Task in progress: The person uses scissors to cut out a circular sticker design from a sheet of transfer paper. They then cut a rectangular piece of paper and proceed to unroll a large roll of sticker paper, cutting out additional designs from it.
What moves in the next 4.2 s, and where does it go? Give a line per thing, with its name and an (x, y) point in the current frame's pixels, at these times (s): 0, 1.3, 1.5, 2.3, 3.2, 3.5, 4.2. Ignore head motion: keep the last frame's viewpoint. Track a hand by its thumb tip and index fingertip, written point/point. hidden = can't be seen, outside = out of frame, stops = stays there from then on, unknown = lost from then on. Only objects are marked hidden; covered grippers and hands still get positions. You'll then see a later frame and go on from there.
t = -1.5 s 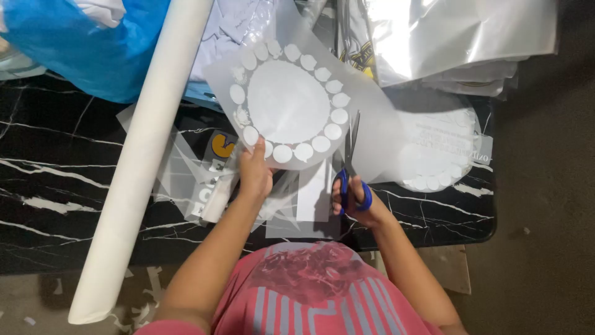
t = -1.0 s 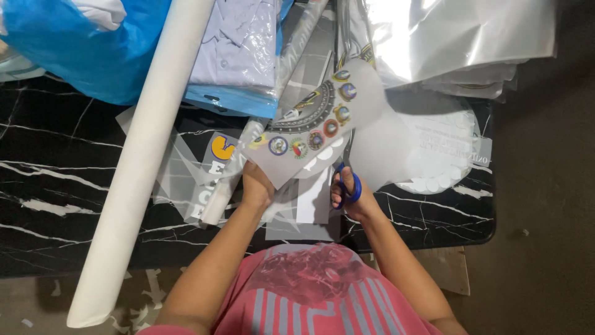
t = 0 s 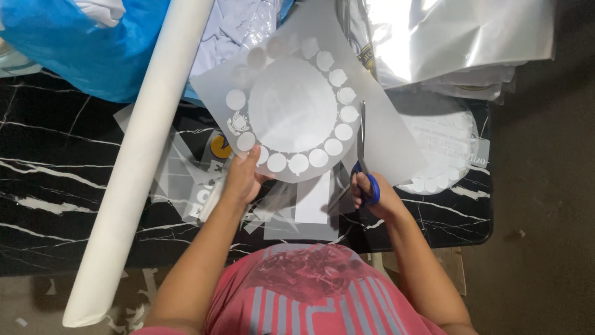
transfer sheet with circular design: (292, 106) (283, 119) (282, 115) (285, 121) (286, 130) (291, 137) (285, 150)
left hand: (256, 145)/(266, 145) (236, 140)/(242, 140) (234, 134)/(240, 134) (233, 131)/(239, 135) (232, 132)/(238, 136) (239, 137)/(244, 141) (232, 134)/(237, 127)
right hand: (360, 175)/(354, 185) (363, 168)/(345, 182) (361, 173)/(349, 185) (361, 178)/(354, 188) (366, 182)/(359, 190) (378, 179)/(360, 186) (373, 183)/(359, 186)

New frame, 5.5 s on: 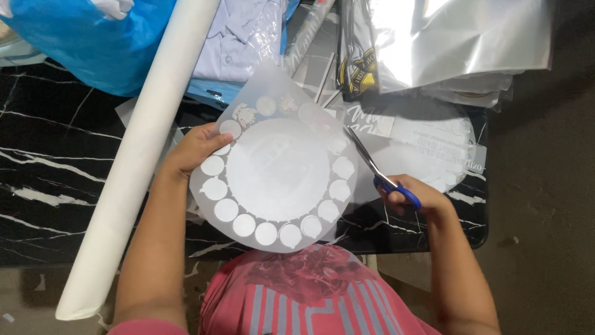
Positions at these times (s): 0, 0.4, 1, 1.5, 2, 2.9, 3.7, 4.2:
blue-handled scissors: (378, 174) (379, 175) (373, 173) (373, 174) (367, 173) (362, 177) (358, 152) (367, 142)
transfer sheet with circular design: (277, 169) (274, 170) (279, 179) (277, 182) (280, 186) (278, 190) (287, 192) (300, 144)
left hand: (229, 137)/(236, 134) (229, 137)/(237, 133) (235, 141)/(244, 137) (236, 142)/(244, 139) (241, 145)/(249, 142) (239, 149)/(248, 147) (249, 149)/(256, 148) (205, 146)/(252, 140)
right hand: (393, 199)/(388, 198) (394, 202)/(392, 200) (392, 198)/(383, 198) (389, 203)/(383, 199) (381, 199)/(379, 198) (381, 199)/(363, 199) (357, 163)/(348, 172) (346, 152)/(343, 146)

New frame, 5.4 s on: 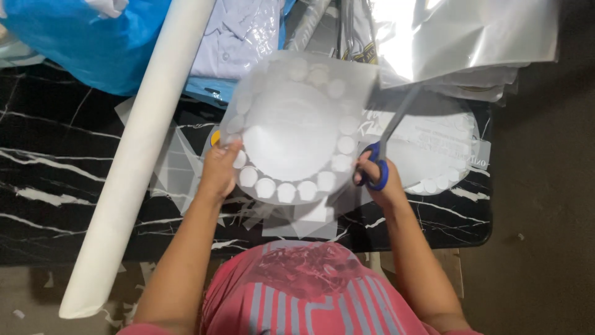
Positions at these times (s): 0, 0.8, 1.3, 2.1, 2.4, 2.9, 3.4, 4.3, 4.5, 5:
blue-handled scissors: (383, 144) (356, 162) (358, 162) (360, 162) (359, 161) (362, 164) (364, 169) (365, 170) (365, 168) (367, 173)
transfer sheet with circular design: (291, 130) (284, 137) (284, 137) (285, 134) (281, 133) (282, 145) (275, 148) (278, 162) stops
left hand: (240, 143)/(243, 135) (230, 143)/(239, 136) (231, 144)/(239, 137) (230, 142)/(239, 137) (226, 140)/(236, 135) (227, 142)/(236, 139) (219, 141)/(228, 141) (226, 147)/(234, 146) (230, 149)/(239, 150) (226, 148)/(234, 142)
right hand: (362, 161)/(361, 161) (361, 178)/(346, 184) (362, 177)/(347, 179) (362, 177)/(352, 182) (356, 178)/(356, 184) (367, 186)/(359, 185) (368, 192)/(366, 190) (371, 196)/(367, 192) (372, 194)/(367, 189) (373, 199)/(374, 195)

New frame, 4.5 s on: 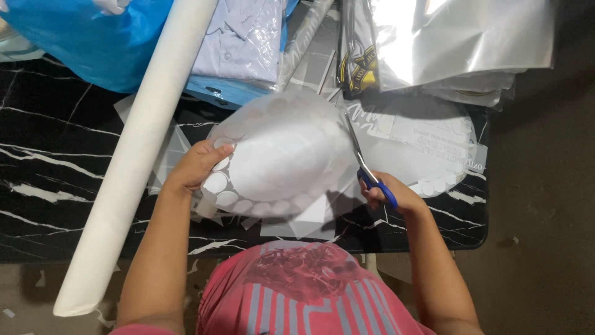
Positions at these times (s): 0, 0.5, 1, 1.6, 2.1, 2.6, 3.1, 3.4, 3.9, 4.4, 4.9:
blue-handled scissors: (364, 168) (366, 173) (365, 173) (368, 177) (365, 177) (366, 179) (366, 179) (365, 180) (355, 174) (341, 163) (346, 170)
transfer sheet with circular design: (279, 156) (277, 158) (277, 161) (275, 164) (278, 169) (278, 173) (276, 175) (266, 170) (268, 191) (261, 171) (271, 123)
left hand: (230, 148)/(239, 148) (226, 146)/(234, 141) (233, 149)/(242, 144) (232, 150)/(241, 145) (241, 154)/(252, 153) (247, 155)/(259, 150) (249, 156)/(260, 154) (242, 145)/(249, 150) (217, 139)/(205, 127) (222, 181)/(214, 164) (221, 109)/(227, 110)
right hand: (371, 194)/(367, 189) (372, 200)/(373, 196) (383, 201)/(370, 197) (378, 205)/(378, 200) (377, 203)/(375, 200) (380, 206)/(369, 200) (379, 205)/(374, 200) (376, 208)/(376, 201) (356, 194)/(359, 193) (336, 179)/(338, 180) (345, 191)/(339, 188)

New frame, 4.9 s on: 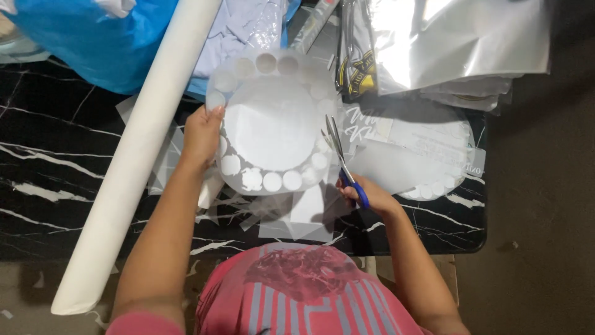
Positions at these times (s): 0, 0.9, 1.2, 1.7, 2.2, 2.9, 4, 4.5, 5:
blue-handled scissors: (346, 170) (360, 160) (361, 159) (362, 164) (362, 164) (367, 169) (363, 170) (361, 167) (363, 163)
transfer sheet with circular design: (271, 123) (279, 144) (278, 149) (273, 151) (276, 163) (274, 179) (267, 187) (272, 189) (280, 184)
left hand: (221, 108)/(228, 109) (226, 123)/(235, 123) (225, 121)/(233, 119) (222, 121)/(230, 119) (230, 127)/(238, 130) (240, 133)/(247, 137) (243, 134)/(252, 138) (256, 134)/(261, 141) (271, 130)/(270, 137)
right hand: (345, 191)/(339, 188) (366, 180)/(356, 181) (373, 186)/(359, 181) (365, 189)/(363, 189) (367, 190)/(362, 187) (386, 202)/(371, 193) (370, 203)/(372, 192) (368, 197)/(371, 188) (375, 191)/(372, 183)

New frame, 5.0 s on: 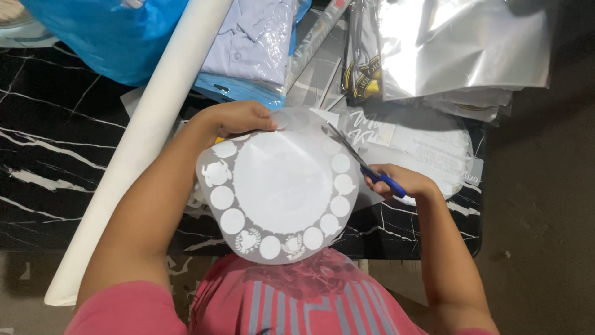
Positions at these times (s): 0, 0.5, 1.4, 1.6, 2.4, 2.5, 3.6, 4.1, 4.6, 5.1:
blue-handled scissors: (364, 165) (367, 165) (372, 163) (369, 162) (362, 163) (360, 164) (401, 145) (518, 263) (486, 225) (475, 200)
transfer sheet with circular design: (282, 182) (283, 182) (288, 191) (291, 194) (292, 195) (292, 197) (330, 172) (479, 196) (438, 171) (435, 160)
translucent film offcut: (384, 167) (384, 167) (384, 167) (384, 167) (384, 167) (384, 167) hidden (385, 181) (371, 149) (322, 136)
left hand: (275, 128)/(273, 135) (277, 127)/(276, 132) (286, 135)/(287, 139) (291, 139)/(287, 144) (292, 141)/(288, 146) (294, 142)/(288, 147) (293, 159)/(296, 145) (377, 175)/(376, 143) (346, 126)/(345, 115) (281, 104)/(276, 85)
right hand: (375, 192)/(372, 185) (375, 191)/(375, 185) (381, 189)/(380, 182) (380, 190)/(376, 181) (371, 187)/(372, 184) (370, 184)/(371, 184) (380, 155)/(374, 153) (497, 241)/(500, 232) (461, 214)/(464, 220) (450, 195)/(462, 204)

